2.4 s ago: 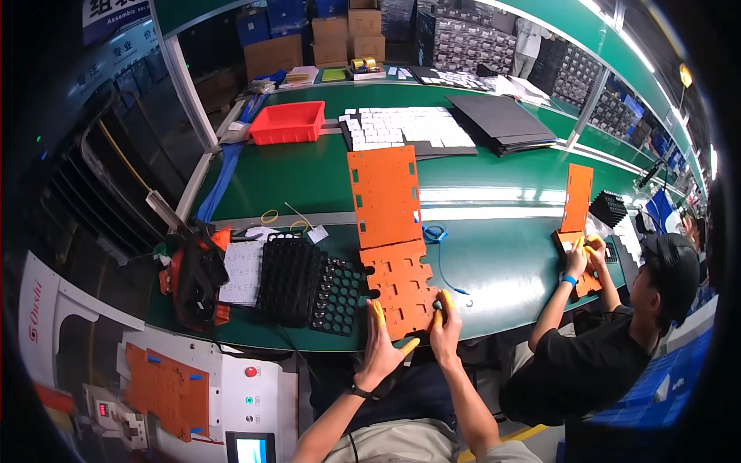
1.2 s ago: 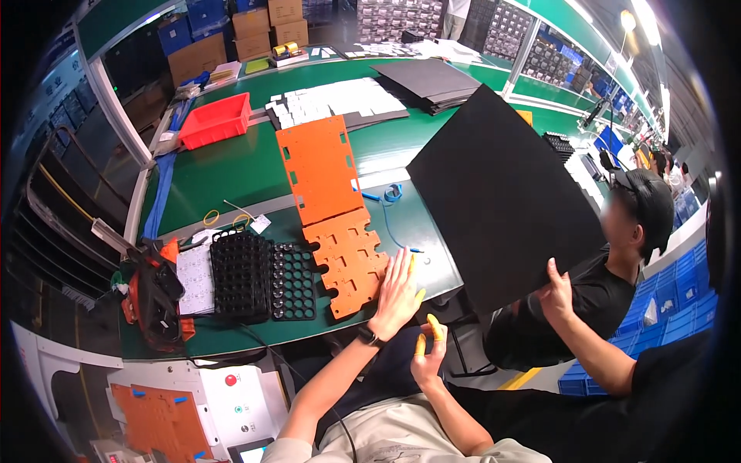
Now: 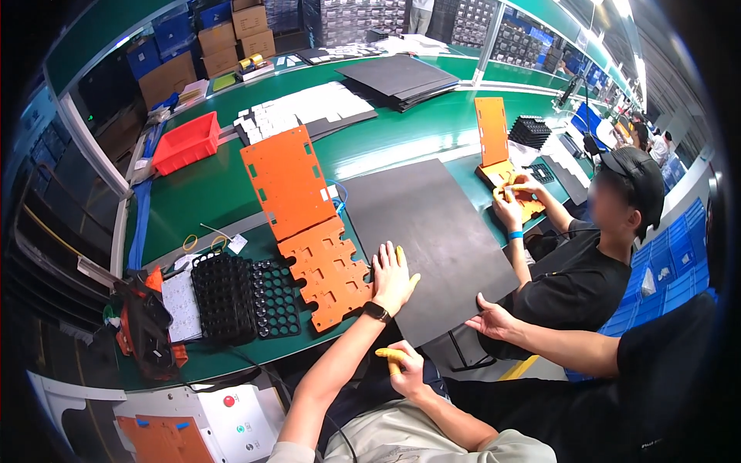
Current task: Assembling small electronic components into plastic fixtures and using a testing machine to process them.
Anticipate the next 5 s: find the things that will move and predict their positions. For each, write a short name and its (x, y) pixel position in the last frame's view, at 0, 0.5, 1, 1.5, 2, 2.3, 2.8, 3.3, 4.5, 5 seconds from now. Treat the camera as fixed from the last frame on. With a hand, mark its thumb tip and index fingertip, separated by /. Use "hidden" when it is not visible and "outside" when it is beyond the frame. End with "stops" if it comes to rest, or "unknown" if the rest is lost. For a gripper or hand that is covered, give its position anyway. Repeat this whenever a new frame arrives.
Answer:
stack of small white circuit boards: hidden hidden hidden hidden hidden hidden hidden (357, 112) (360, 147) (359, 150)
right hand: (392, 359)/(381, 350) (430, 328)/(424, 316) (423, 314)/(419, 305) (422, 312)/(419, 303) (430, 231)/(430, 218) (384, 155)/(395, 139) (338, 123)/(340, 120) (360, 118)/(361, 115) (364, 110)/(364, 107) (364, 126)/(363, 124)

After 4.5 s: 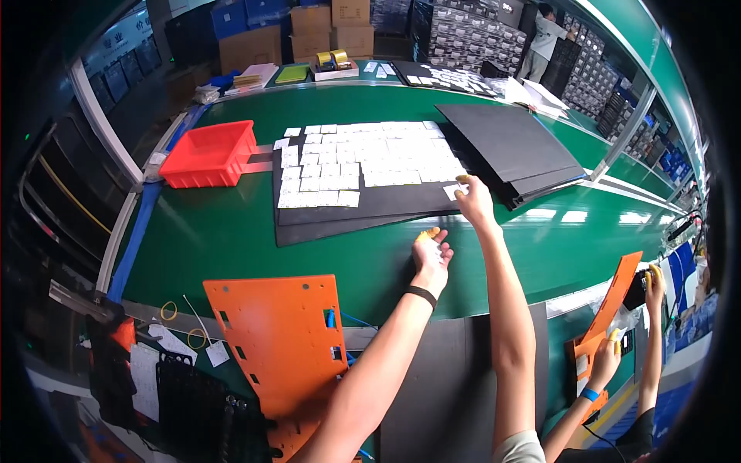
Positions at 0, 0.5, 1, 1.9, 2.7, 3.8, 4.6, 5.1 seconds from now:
stack of small white circuit boards: (432, 249) (429, 252) (435, 245) hidden hidden (455, 353) outside hidden
left hand: (423, 229)/(435, 227) (418, 230)/(433, 230) (419, 224)/(432, 224) (422, 249)/(429, 240) (446, 271)/(446, 253) (446, 342)/(452, 334) outside unknown
right hand: (457, 191)/(457, 185) (448, 217)/(448, 212) (470, 205)/(465, 182) (356, 207)/(351, 189) (341, 230)/(341, 226) (371, 223)/(360, 208) outside unknown

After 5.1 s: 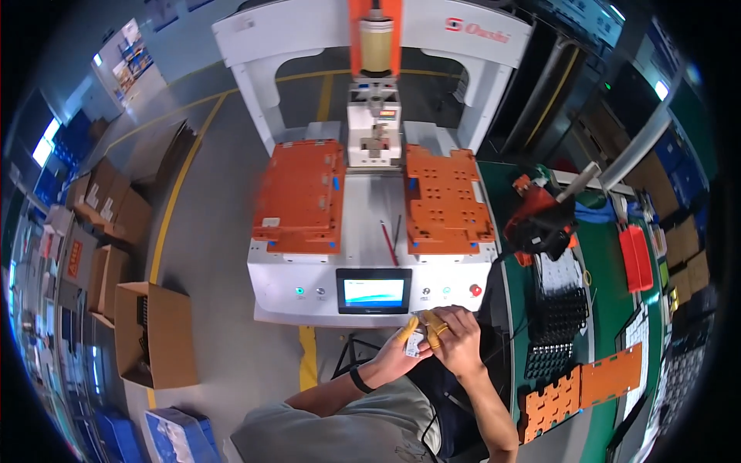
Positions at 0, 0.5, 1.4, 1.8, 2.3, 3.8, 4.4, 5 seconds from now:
stack of small white circuit boards: (417, 340) (334, 320) (326, 325) hidden hidden (528, 376) (529, 373) (536, 372)
closed orange fixture: (301, 191) (301, 191) (289, 183) (302, 169) (421, 337) outside outside outside
left hand: (410, 317)/(429, 323) (332, 308)/(337, 298) (317, 312)/(325, 304) (336, 321)/(326, 306) (357, 320)/(355, 300) (538, 362)/(539, 374) (537, 360)/(538, 369) (544, 357)/(545, 368)
right hand: (430, 336)/(431, 316) (295, 279)/(288, 270) (287, 191)/(283, 211) (293, 172)/(281, 186) (439, 385)/(428, 352) outside (564, 362)/(574, 360) (569, 360)/(572, 363)

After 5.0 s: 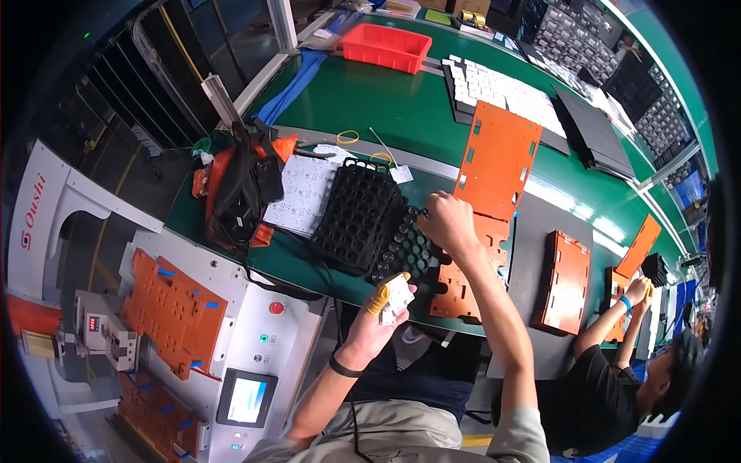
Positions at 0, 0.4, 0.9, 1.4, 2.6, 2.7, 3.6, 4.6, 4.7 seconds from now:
stack of small white circuit boards: (395, 299) (399, 311) (407, 317) (412, 322) (420, 314) (421, 313) (415, 320) (349, 313) (349, 311)
small white circuit board: hidden (400, 297) (411, 301) (418, 299) (491, 241) (492, 240) (499, 244) stops
small white circuit board: hidden hidden hidden hidden hidden hidden (433, 306) (354, 309) (353, 306)
small black round component: (421, 214) (415, 302) (426, 310) (429, 314) (496, 260) (497, 259) hidden hidden hidden
left hand: (378, 286)/(403, 275) (391, 298)/(406, 276) (415, 310)/(418, 284) (416, 301)/(426, 290) (412, 292)/(435, 281) (411, 291)/(434, 278) (411, 294)/(436, 294) (349, 321)/(355, 295) (345, 315)/(356, 290)
right hand: (425, 217)/(433, 213) (421, 311)/(418, 290) (434, 321)/(434, 295) (433, 322)/(435, 299) (504, 247)/(495, 248) (503, 246)/(495, 249) (425, 329)/(432, 289) (377, 277)/(391, 275) (382, 282)/(395, 277)

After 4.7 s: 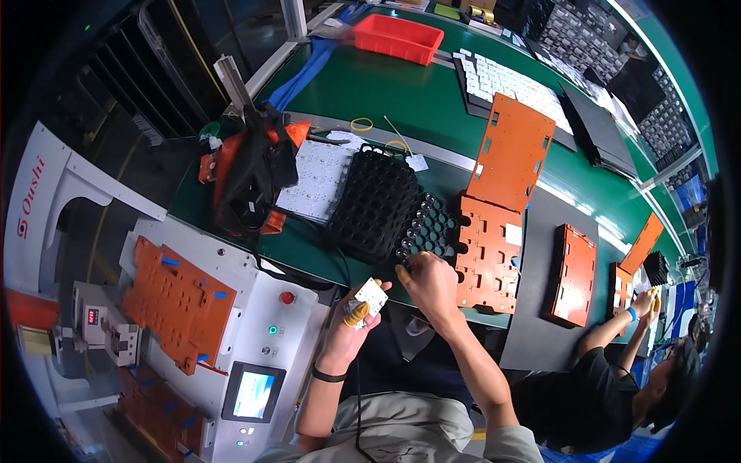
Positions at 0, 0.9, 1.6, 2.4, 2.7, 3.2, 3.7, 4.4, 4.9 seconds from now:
stack of small white circuit boards: (367, 300) (393, 329) (421, 327) (447, 326) (448, 318) (439, 311) (437, 312) (442, 310) (379, 292)
small white circuit board: (372, 294) (411, 326) (436, 325) (460, 325) (462, 310) (516, 261) (502, 257) (512, 260) (512, 260)
small black round component: (406, 266) (425, 331) (448, 331) (473, 331) (477, 324) hidden hidden hidden hidden
left hand: (364, 303)/(374, 278) (429, 347)/(408, 304) (453, 352)/(437, 304) (477, 345)/(460, 313) (478, 325)/(462, 302) (465, 306)/(458, 284) (460, 306)/(458, 289) (436, 273)/(461, 285) (371, 286)/(387, 273)
right hand: (399, 270)/(412, 265) (434, 345)/(435, 318) (450, 342)/(454, 324) (476, 334)/(475, 326) (476, 335)/(484, 313) (525, 261)/(518, 266) (514, 263)/(508, 268) (451, 321)/(445, 292) (416, 273)/(420, 259)

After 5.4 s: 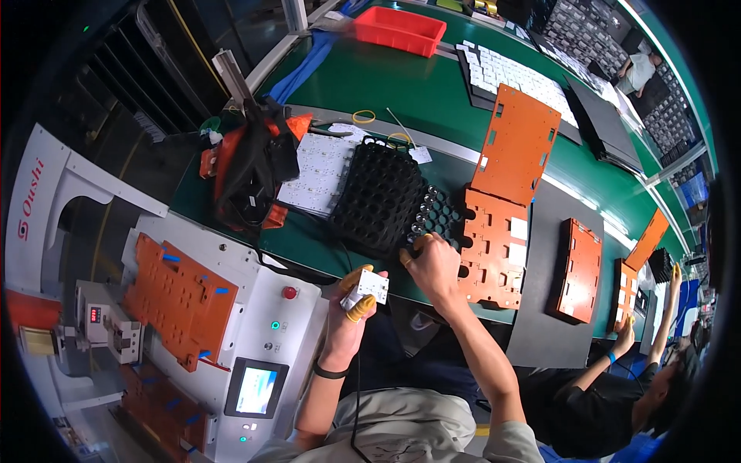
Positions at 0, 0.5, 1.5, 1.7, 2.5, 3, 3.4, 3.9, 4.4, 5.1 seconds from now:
stack of small white circuit boards: (367, 291) (370, 313) (412, 341) (422, 338) (452, 312) (426, 306) (425, 302) (435, 301) (436, 315) (375, 296)
small white circuit board: (373, 286) (393, 307) (434, 332) (440, 331) (480, 299) (506, 280) (505, 282) (503, 282) (513, 283) (513, 283)
small black round component: (413, 251) (412, 311) (452, 338) (458, 337) hidden hidden hidden hidden hidden hidden
left hand: (372, 295)/(368, 267) (406, 330)/(389, 278) (448, 352)/(433, 311) (454, 352)/(440, 309) (479, 310)/(465, 281) (442, 296)/(443, 283) (440, 295)/(444, 281) (443, 286)/(456, 279) (429, 286)/(451, 292) (374, 293)/(387, 278)
right hand: (404, 253)/(420, 249) (415, 321)/(413, 300) (456, 354)/(459, 325) (462, 351)/(465, 325) (489, 304)/(502, 293) (516, 290)/(508, 290) (513, 282)/(508, 296) (512, 284)/(516, 287) (435, 331)/(445, 292) (414, 246)/(431, 244)

